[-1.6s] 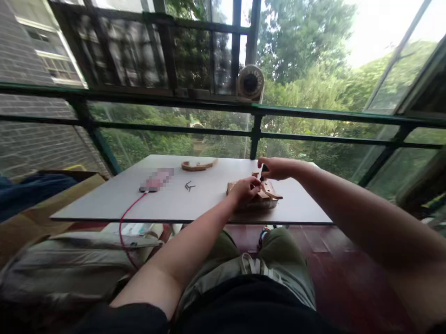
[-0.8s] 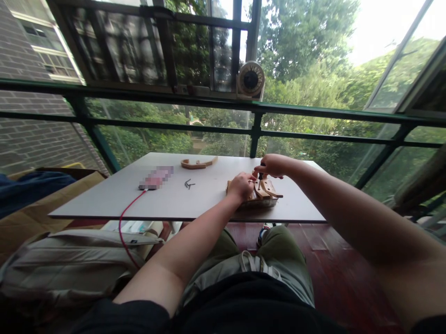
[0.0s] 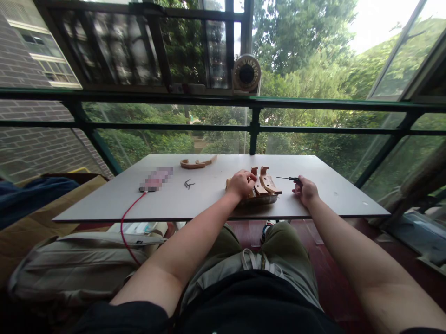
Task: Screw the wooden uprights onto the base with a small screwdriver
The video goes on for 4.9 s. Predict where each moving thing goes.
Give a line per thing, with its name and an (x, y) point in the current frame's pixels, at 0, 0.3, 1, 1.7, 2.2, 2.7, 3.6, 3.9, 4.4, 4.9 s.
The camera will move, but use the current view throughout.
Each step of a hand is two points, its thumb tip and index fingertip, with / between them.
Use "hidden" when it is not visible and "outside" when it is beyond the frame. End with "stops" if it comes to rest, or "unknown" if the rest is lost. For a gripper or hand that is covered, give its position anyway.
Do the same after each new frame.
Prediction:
wooden base with curved uprights: (253, 190) (253, 190) (253, 190) (253, 190) (253, 190) (253, 190) (253, 190) (253, 190) (244, 199) (246, 198)
small dark screw: (190, 185) (190, 185) (190, 185) (190, 185) (192, 185) (192, 187) (200, 193) (201, 187) hidden hidden
small dark screw: (187, 186) (187, 186) (187, 186) (187, 186) (188, 186) (190, 185) hidden hidden (199, 196) (200, 197)
left hand: (254, 180)/(257, 181) (254, 181)/(256, 182) (253, 182)/(255, 182) (186, 182)/(188, 179) (191, 186)/(191, 185) (190, 179)/(190, 179) (199, 195)/(199, 194) (200, 189)/(200, 189) (218, 197)/(218, 198) (219, 198)/(219, 198)

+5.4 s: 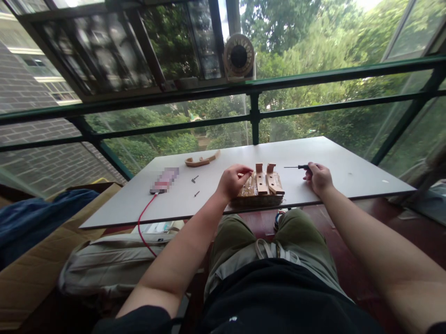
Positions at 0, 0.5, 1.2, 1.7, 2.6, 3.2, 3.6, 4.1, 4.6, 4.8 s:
left hand: (251, 174)/(253, 173) (263, 174)/(265, 171) (261, 176)/(263, 174) (260, 177)/(261, 177) (259, 176)/(261, 177) (260, 176)/(262, 176) (261, 178)/(262, 178) stops

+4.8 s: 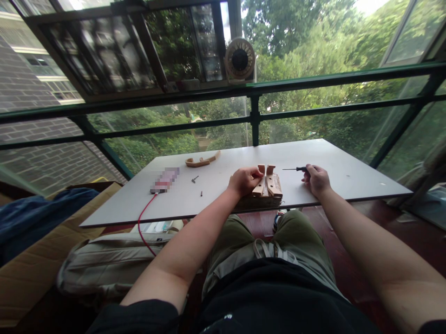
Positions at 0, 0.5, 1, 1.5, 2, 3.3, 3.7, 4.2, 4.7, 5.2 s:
small black-handled screwdriver: (299, 169) (298, 168) (296, 167) (295, 171) (297, 172) (296, 142) hidden hidden hidden hidden
right hand: (307, 164)/(306, 171) (307, 164)/(304, 170) (305, 164)/(303, 170) (304, 167)/(302, 173) (306, 168)/(305, 173) (303, 137)/(306, 140) (268, 158)/(263, 157) (254, 165)/(260, 170) stops

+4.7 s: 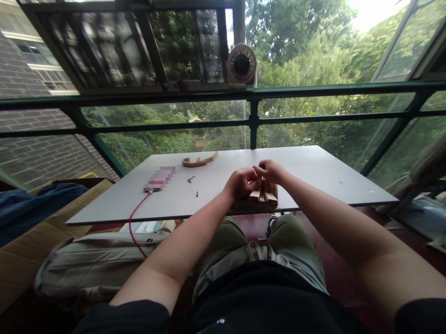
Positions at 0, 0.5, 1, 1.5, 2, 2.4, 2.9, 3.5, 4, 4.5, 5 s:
right hand: (253, 168)/(261, 174) (254, 169)/(260, 174) (254, 169)/(260, 175) (253, 168)/(261, 175) (253, 169)/(260, 175) (252, 169)/(259, 176) (251, 166)/(256, 173) (251, 162)/(256, 173) (251, 162)/(256, 171) (260, 149)/(258, 150) (257, 142)/(257, 150)

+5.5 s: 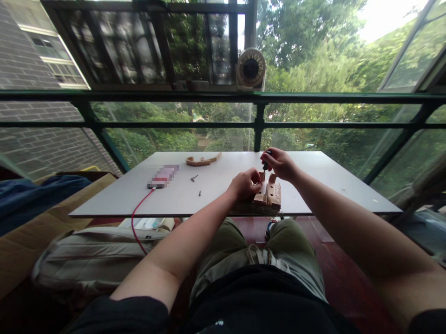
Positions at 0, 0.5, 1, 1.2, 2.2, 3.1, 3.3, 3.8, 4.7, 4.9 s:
right hand: (261, 155)/(264, 160) (261, 157)/(262, 161) (259, 162)/(260, 161) (258, 163)/(260, 161) (262, 159)/(258, 156) (265, 158)/(257, 154) (263, 159)/(258, 156) (260, 160)/(260, 157) (263, 162)/(259, 157) (262, 163)/(261, 158)

